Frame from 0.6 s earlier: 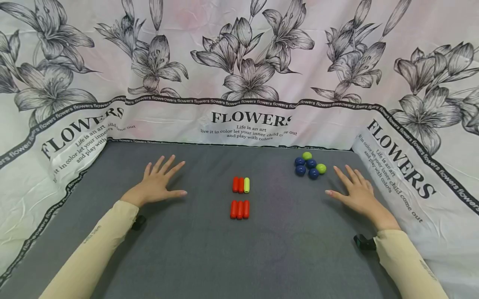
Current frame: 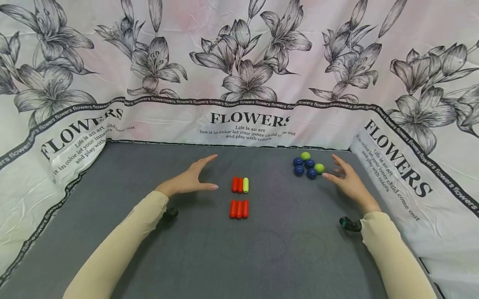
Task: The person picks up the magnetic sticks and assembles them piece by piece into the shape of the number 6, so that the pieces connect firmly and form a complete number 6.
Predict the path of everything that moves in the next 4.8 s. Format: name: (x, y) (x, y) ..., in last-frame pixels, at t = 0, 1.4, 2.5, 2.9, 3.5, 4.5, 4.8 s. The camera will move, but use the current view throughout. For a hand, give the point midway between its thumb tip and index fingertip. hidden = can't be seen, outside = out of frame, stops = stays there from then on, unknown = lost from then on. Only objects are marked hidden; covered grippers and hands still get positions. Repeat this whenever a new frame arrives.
lime green magnetic stick: (245, 184) (246, 184) (248, 171) (243, 168) (247, 170) (257, 179) (262, 181)
lime green magnetic ball: (320, 168) (319, 168) (321, 169) (323, 168) (323, 166) (298, 180) (288, 184)
left hand: (222, 171) (251, 185) (254, 172) (251, 169) (253, 171) (264, 180) (268, 182)
right hand: (331, 163) (322, 166) (324, 167) (326, 167) (326, 164) (300, 179) (292, 182)

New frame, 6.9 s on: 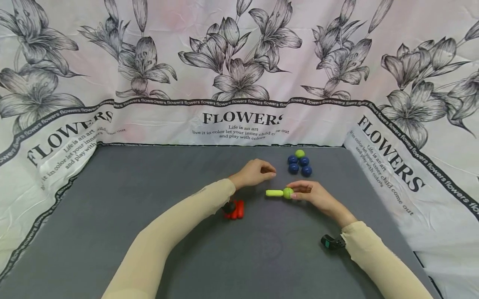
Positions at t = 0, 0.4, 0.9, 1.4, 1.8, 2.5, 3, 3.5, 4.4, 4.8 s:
lime green magnetic ball: (300, 154) (300, 154) (300, 154) (300, 154) (300, 154) (286, 154) (279, 153) (277, 159) (258, 186) (258, 191)
left hand: (279, 173) (285, 162) (291, 152) (300, 152) (305, 152) (292, 152) (286, 152) (283, 158) (264, 186) (264, 191)

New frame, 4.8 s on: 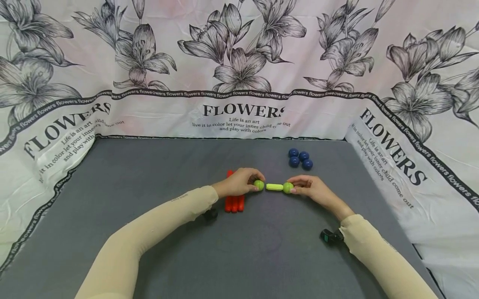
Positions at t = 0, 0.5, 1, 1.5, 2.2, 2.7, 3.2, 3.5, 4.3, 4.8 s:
left hand: (265, 185) (267, 187) (268, 188) (268, 187) (253, 170) (236, 172) (236, 177) (236, 177) (235, 177) (233, 171)

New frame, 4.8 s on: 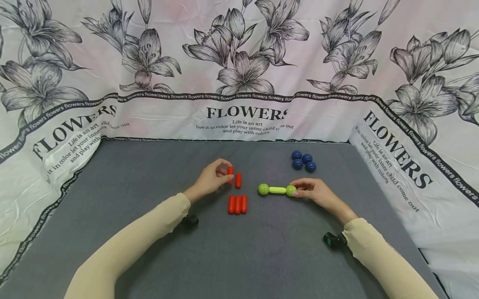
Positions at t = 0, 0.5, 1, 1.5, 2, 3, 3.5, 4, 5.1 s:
red magnetic stick: (230, 175) (247, 190) (261, 201) (265, 205) stops
left hand: (236, 172) (252, 186) (265, 195) (268, 200) stops

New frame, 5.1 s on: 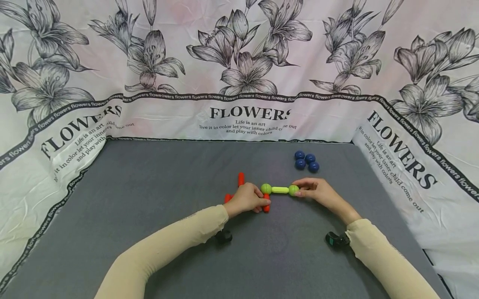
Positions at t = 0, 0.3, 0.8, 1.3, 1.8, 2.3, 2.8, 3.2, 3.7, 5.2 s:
dark blue magnetic ball: (314, 167) (314, 167) (314, 166) (315, 167) (309, 167) (287, 194) (272, 217) stops
left hand: (271, 201) (270, 202) (270, 204) (271, 204) (271, 204) (272, 204) (272, 203) (272, 204) (272, 204) (261, 184)
right hand: (297, 187) (310, 170) (316, 164) (316, 165) (310, 166) (290, 192) (274, 216) stops

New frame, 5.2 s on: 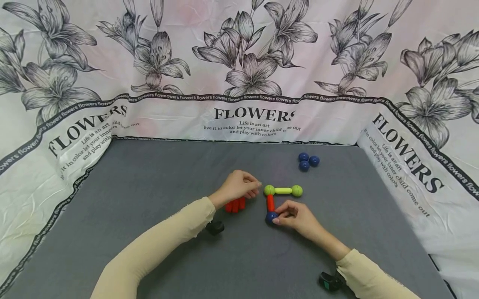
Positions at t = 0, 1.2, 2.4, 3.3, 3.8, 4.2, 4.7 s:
red magnetic stick: hidden (244, 181) (244, 182) (245, 182) (252, 183) (261, 193) (263, 213)
left hand: (264, 185) (249, 176) (250, 179) (250, 178) (257, 180) (266, 189) (267, 209)

